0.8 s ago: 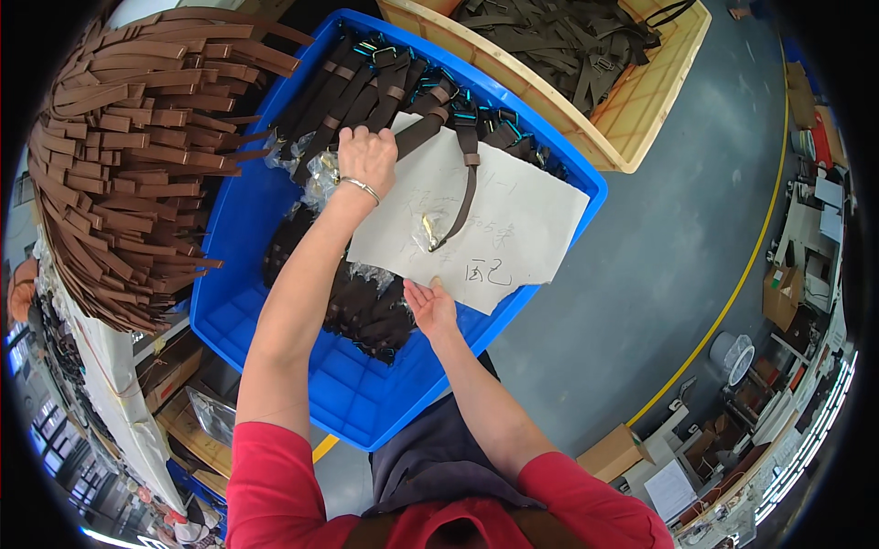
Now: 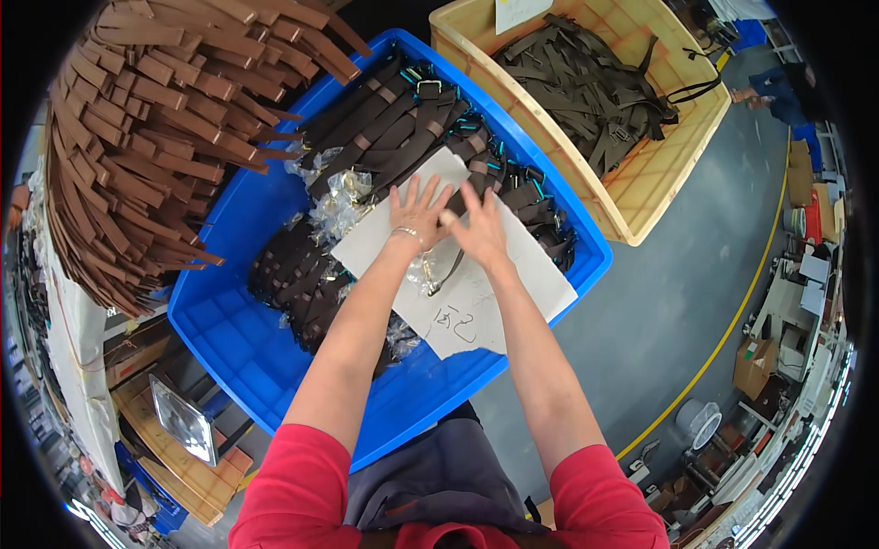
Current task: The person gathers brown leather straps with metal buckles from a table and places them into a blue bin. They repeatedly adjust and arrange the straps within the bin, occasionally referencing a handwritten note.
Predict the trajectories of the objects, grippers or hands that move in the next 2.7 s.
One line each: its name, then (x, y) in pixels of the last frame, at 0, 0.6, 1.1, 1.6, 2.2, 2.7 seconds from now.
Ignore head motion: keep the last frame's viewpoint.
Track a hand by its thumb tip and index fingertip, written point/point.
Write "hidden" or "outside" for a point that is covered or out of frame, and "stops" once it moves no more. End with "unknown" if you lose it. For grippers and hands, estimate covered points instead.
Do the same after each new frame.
white handwritten paper note: (457, 261) (458, 256) (465, 239) (466, 239) (464, 245) (465, 261)
dark brown strap with buckles: (464, 213) (466, 239) (506, 226) (476, 224) (458, 239) (442, 258)
left hand: (450, 231)/(449, 186) (430, 213)/(432, 169) (442, 279)/(402, 259) (435, 267)/(426, 232) (425, 273)/(416, 222) (284, 479)/(278, 465)
right hand: (448, 217)/(465, 183) (483, 262)/(493, 225) (554, 219)/(566, 205) (492, 189)/(525, 163) (471, 202)/(486, 159) (425, 454)/(432, 429)

